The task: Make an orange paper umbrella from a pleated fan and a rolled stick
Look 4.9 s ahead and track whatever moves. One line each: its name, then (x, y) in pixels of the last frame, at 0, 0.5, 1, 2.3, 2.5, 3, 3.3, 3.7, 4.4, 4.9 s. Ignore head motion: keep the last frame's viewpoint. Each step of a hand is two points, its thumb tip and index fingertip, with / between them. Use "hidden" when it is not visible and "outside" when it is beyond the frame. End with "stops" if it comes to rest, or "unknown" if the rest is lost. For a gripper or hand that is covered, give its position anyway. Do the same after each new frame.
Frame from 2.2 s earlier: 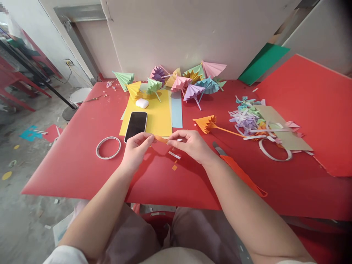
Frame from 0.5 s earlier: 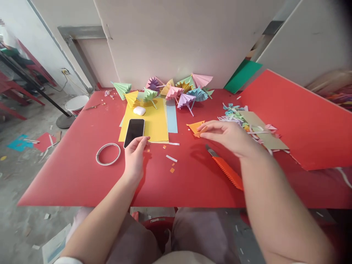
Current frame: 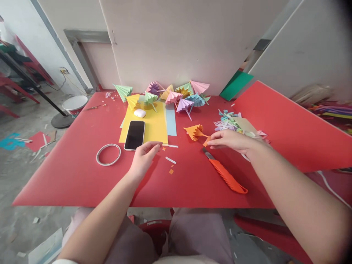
orange paper umbrella: (194, 132) (150, 140) (144, 145) (145, 149) stops
small orange paper strip: (207, 141) (175, 158) (167, 160) (165, 161) (164, 160) stops
left hand: (159, 144)/(162, 144) (138, 134)/(141, 127) (132, 135)/(133, 134) (130, 135)/(133, 134) (130, 136)/(132, 136) (131, 138)/(130, 140) (131, 138)/(133, 137) (131, 138)/(133, 136) (130, 140)/(130, 141) (131, 137)/(132, 137)
right hand: (205, 144)/(205, 145) (175, 156)/(178, 159) (166, 157)/(167, 161) (165, 159)/(164, 161) (164, 160)/(163, 162) stops

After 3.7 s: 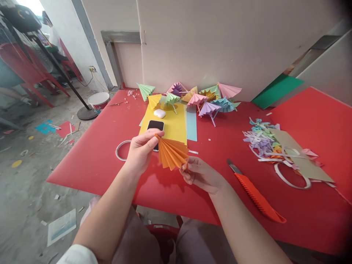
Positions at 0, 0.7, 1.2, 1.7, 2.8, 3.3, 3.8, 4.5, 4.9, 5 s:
orange paper umbrella: (173, 153) (172, 154) (171, 152) (171, 153) (173, 155) (173, 155) (173, 154) (165, 149) (161, 150) (161, 151)
small orange paper strip: (184, 166) (184, 165) (184, 165) (182, 164) hidden hidden hidden (177, 167) (173, 167) (177, 161)
left hand: (159, 137)/(160, 135) (158, 140)/(156, 140) (159, 136)/(158, 136) (158, 138)/(155, 138) (159, 143)/(155, 141) (160, 143)/(157, 141) (159, 139)/(158, 139) (167, 135)/(164, 135) (165, 138)/(162, 135) (165, 138)/(161, 135)
right hand: (186, 165)/(184, 168) (185, 164)/(185, 167) (185, 163)/(184, 166) (184, 162)/(182, 164) (185, 161)/(181, 162) (185, 161)/(183, 164) (184, 161)/(183, 164) (179, 166)/(179, 169) (176, 166)/(176, 167) (176, 163)/(177, 164)

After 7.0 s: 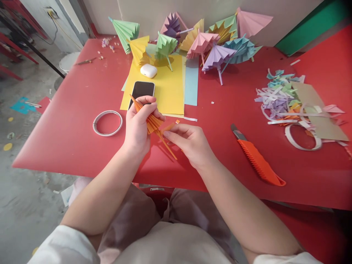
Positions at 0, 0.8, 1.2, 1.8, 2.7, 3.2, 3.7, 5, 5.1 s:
orange paper umbrella: (152, 122) (152, 122) (152, 123) (152, 123) (156, 122) (183, 97) (182, 95) (199, 108) (201, 109)
small orange paper strip: (167, 129) (165, 130) (166, 130) (167, 130) (169, 131) (186, 114) (189, 114) (198, 129) (200, 130)
left hand: (155, 105)/(153, 102) (155, 106)/(153, 102) (156, 106)/(153, 103) (155, 106)/(152, 103) (159, 105)/(155, 104) (163, 110)/(165, 115) (181, 116)/(179, 116) (191, 123)/(189, 132) (192, 124)/(191, 133)
right hand: (162, 132)/(161, 134) (160, 134)/(159, 134) (160, 134)/(157, 134) (157, 137)/(157, 135) (159, 135)/(159, 137) (180, 115)/(179, 117) (181, 115)/(177, 116) (231, 85)/(199, 87) (224, 84)/(195, 86)

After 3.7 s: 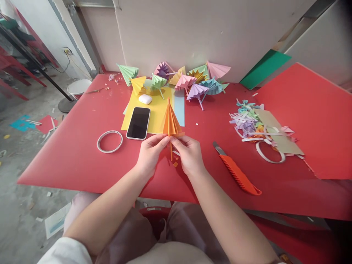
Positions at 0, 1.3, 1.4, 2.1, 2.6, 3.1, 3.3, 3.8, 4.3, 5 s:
orange paper umbrella: (171, 122) (182, 132) (183, 133) (180, 129) (169, 121) (169, 123) (168, 123) stops
small orange paper strip: (176, 136) (183, 147) (185, 148) (182, 145) (171, 135) (168, 136) (168, 136) stops
left hand: (170, 137)/(169, 137) (177, 142)/(177, 149) (178, 143)/(179, 150) (176, 141)/(176, 144) (168, 135)/(170, 137) (167, 135)/(167, 136) (166, 135)/(167, 136) (165, 136)/(167, 138) (163, 139)/(166, 140) (161, 140)/(165, 140)
right hand: (170, 136)/(168, 137) (197, 120)/(182, 118) (193, 119)/(179, 117) (197, 116)/(180, 119) (170, 135)/(168, 133) (169, 135)/(168, 136) (168, 135)/(168, 137) (168, 136)/(167, 137) (166, 137)/(165, 139) (165, 139)/(163, 140)

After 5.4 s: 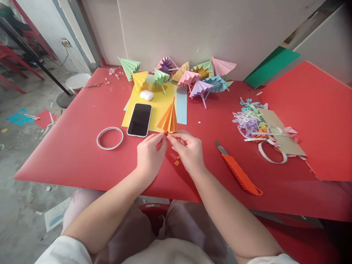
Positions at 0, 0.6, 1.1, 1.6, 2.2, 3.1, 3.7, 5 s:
orange paper umbrella: (169, 120) (169, 118) (170, 115) (174, 113) (175, 114) (176, 115) (176, 116) (170, 120)
small orange paper strip: (168, 133) (172, 134) (172, 131) (174, 131) (175, 131) (174, 131) (174, 132) (169, 134)
left hand: (164, 137)/(170, 139) (164, 139)/(170, 131) (168, 137)/(173, 136) (170, 138)/(170, 130) (171, 139)/(173, 134) (172, 139)/(171, 131) (172, 139)/(174, 133) (170, 134)/(168, 137)
right hand: (168, 136)/(166, 137) (170, 136)/(167, 133) (174, 132)/(172, 132) (176, 132)/(172, 132) (175, 133)/(171, 133) (175, 132)/(173, 130) (175, 132)/(174, 133) (171, 135)/(170, 136)

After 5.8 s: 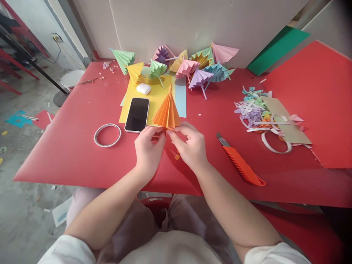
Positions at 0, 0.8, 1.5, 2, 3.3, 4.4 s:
orange paper umbrella: (167, 115) (171, 111) (173, 111) stops
left hand: (163, 133)/(167, 132) (165, 133)/(172, 126) (168, 134)/(174, 127) (169, 133)/(169, 129) (169, 132)/(169, 125) (167, 132)/(172, 125)
right hand: (169, 130)/(166, 133) (171, 129)/(168, 130) (173, 129)/(169, 130) (174, 129)/(168, 132) (172, 128)/(170, 127) (171, 129)/(167, 129)

